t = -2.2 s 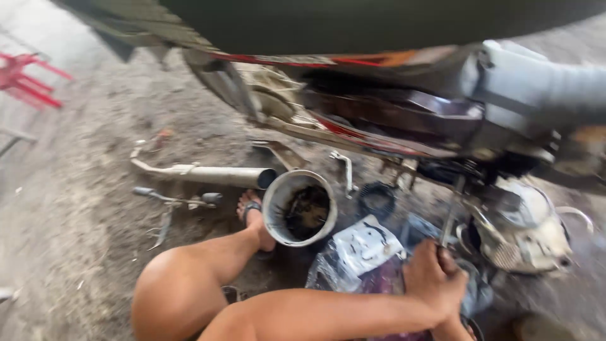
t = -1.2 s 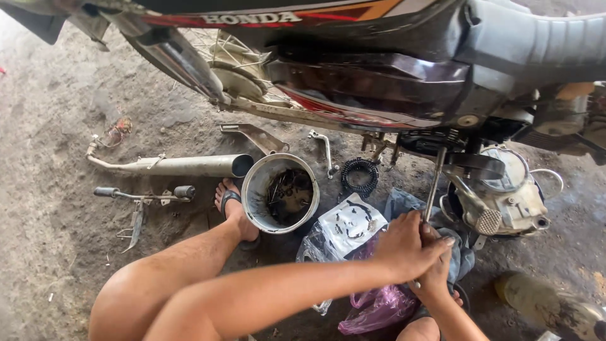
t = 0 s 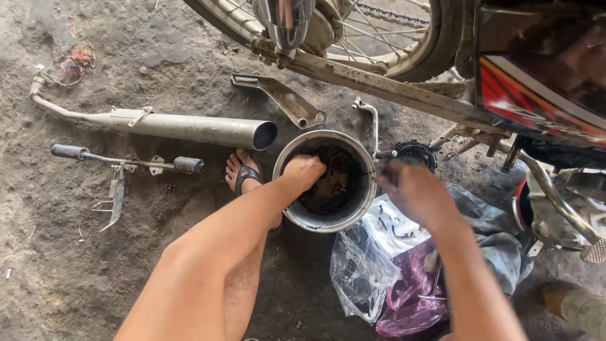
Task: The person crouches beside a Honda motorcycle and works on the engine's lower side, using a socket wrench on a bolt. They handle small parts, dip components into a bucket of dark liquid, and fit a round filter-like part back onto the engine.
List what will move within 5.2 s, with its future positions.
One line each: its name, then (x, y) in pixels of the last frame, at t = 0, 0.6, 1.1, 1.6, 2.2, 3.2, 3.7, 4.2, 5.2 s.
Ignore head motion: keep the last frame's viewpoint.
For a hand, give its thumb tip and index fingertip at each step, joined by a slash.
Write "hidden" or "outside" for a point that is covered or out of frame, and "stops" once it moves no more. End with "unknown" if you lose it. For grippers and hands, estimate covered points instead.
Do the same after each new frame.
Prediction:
small dark ring washer: hidden hidden hidden hidden (383, 176) hidden hidden hidden (399, 185)
left hand: (313, 173)/(315, 176) (319, 171)/(322, 165) (335, 183)/(339, 184) (321, 193)/(323, 181) (365, 181)/(375, 178) (344, 174)/(347, 170) (348, 176)/(353, 175) (345, 182)/(353, 178) (387, 185)/(403, 180)
right hand: (386, 190)/(397, 180) (382, 178)/(386, 175) (380, 177)/(381, 176) (388, 180)/(390, 178) (403, 181)/(398, 180) (380, 189)/(382, 186) (398, 179)/(397, 175) (397, 178)/(395, 175) (408, 187)/(402, 183)

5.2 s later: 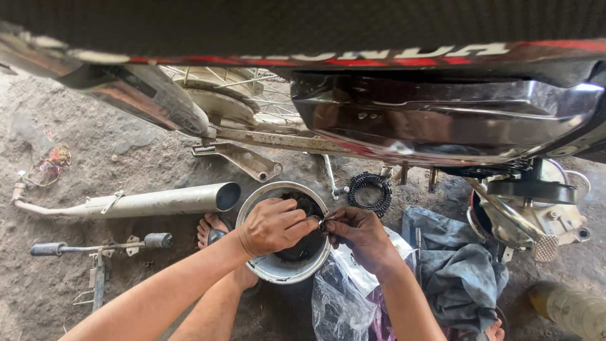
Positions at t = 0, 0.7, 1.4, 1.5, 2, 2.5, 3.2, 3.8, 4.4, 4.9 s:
small dark ring washer: (321, 225) (341, 211) (480, 187) (479, 185) (476, 175) (473, 173) hidden hidden hidden hidden
left hand: (305, 229)/(315, 222) (337, 214)/(330, 215) (395, 222)/(380, 217) (397, 225)/(383, 220) (392, 226)/(379, 222) (411, 225)/(400, 221) (466, 194)/(432, 161) (470, 179)/(446, 174) (458, 177)/(437, 172) (483, 176)/(453, 162)
right hand: (333, 224)/(331, 221) (355, 215)/(349, 211) (477, 194)/(475, 197) (479, 189)/(476, 192) (480, 176)/(477, 183) (478, 174)/(474, 183) (483, 191)/(473, 185) (478, 198)/(473, 181) (480, 196)/(475, 181) (484, 197)/(474, 180)

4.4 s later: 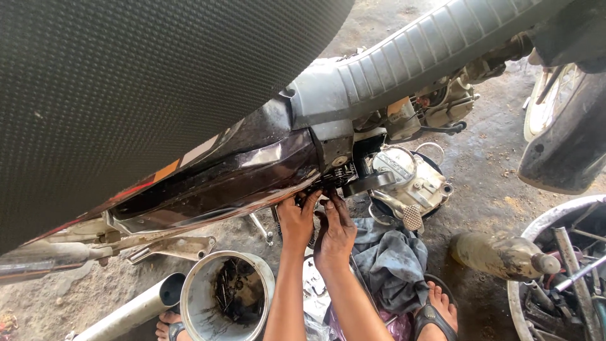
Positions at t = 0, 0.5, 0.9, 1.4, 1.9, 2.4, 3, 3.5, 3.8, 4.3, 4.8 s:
left hand: (318, 192)/(306, 195) (326, 187)/(305, 185) (324, 184)/(304, 184) (324, 183)/(305, 180) (324, 183)/(305, 178) (326, 185)/(298, 181) (324, 187)/(302, 182) (323, 186)/(299, 188) (319, 192)/(300, 197) stops
right hand: (330, 204)/(328, 192) (334, 202)/(328, 190) (340, 203)/(332, 192) (345, 196)/(350, 182) (336, 184)/(347, 155) (335, 188)/(351, 158) (331, 212)/(335, 204) (343, 205)/(341, 205) (322, 204)/(328, 188) (321, 205)/(326, 189) (319, 206)/(322, 191)

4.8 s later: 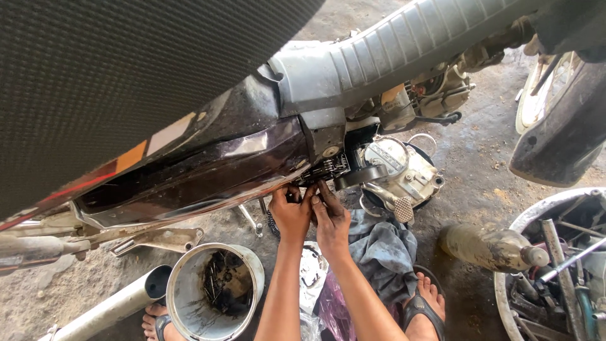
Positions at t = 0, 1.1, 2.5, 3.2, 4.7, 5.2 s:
left hand: (313, 186)/(296, 192) (314, 181)/(295, 193) (279, 201)/(290, 193) (285, 202)/(287, 194) (318, 210)/(294, 185) (320, 209)/(295, 183)
right hand: (316, 199)/(319, 183) (349, 176)/(390, 162) (317, 202)/(330, 180) (320, 207)/(333, 178) (328, 207)/(320, 209) (327, 205)/(323, 200)

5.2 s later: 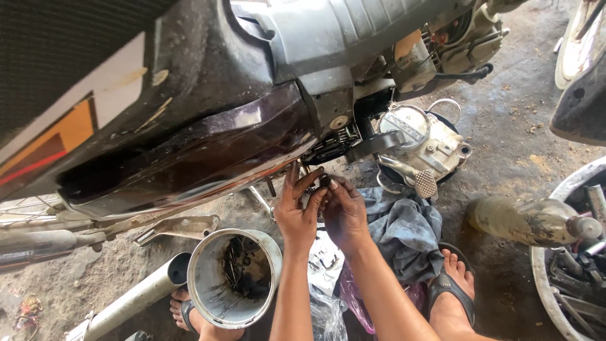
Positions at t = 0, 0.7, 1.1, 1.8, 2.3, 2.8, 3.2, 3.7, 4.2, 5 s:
small round metal nut: (324, 181) (328, 163) (330, 163) (325, 160) (327, 163) (331, 163) (329, 163) (327, 162) (323, 164) (332, 163)
left hand: (323, 189)/(294, 162) (290, 199)/(290, 190) (279, 202)/(281, 194) (279, 201)/(280, 193) (276, 202)/(278, 193) stops
right hand: (331, 185)/(327, 179) (330, 162)/(330, 162) (334, 159)/(334, 166) (328, 161)/(328, 160) (331, 160)/(330, 166) (333, 159)/(334, 169) (335, 160)/(335, 169) (335, 162)/(333, 165) (327, 163)/(328, 160) (334, 161)/(336, 168)

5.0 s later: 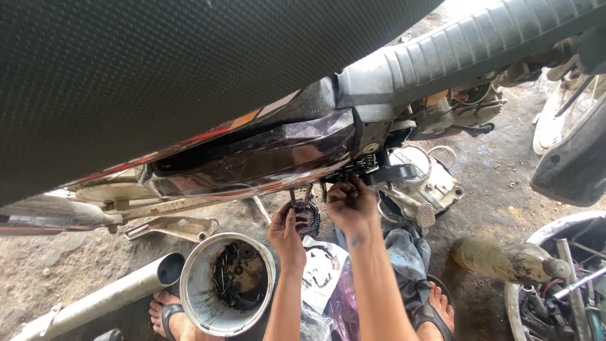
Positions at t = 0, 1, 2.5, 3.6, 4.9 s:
left hand: (291, 210)/(293, 202) (292, 210)/(293, 203) (293, 213)/(296, 206) (333, 198)/(342, 164) (327, 209)/(329, 169)
right hand: (352, 178)/(354, 184) (354, 175)/(352, 177) (356, 176)/(352, 179) (355, 169)/(351, 168) (354, 169)/(346, 170)

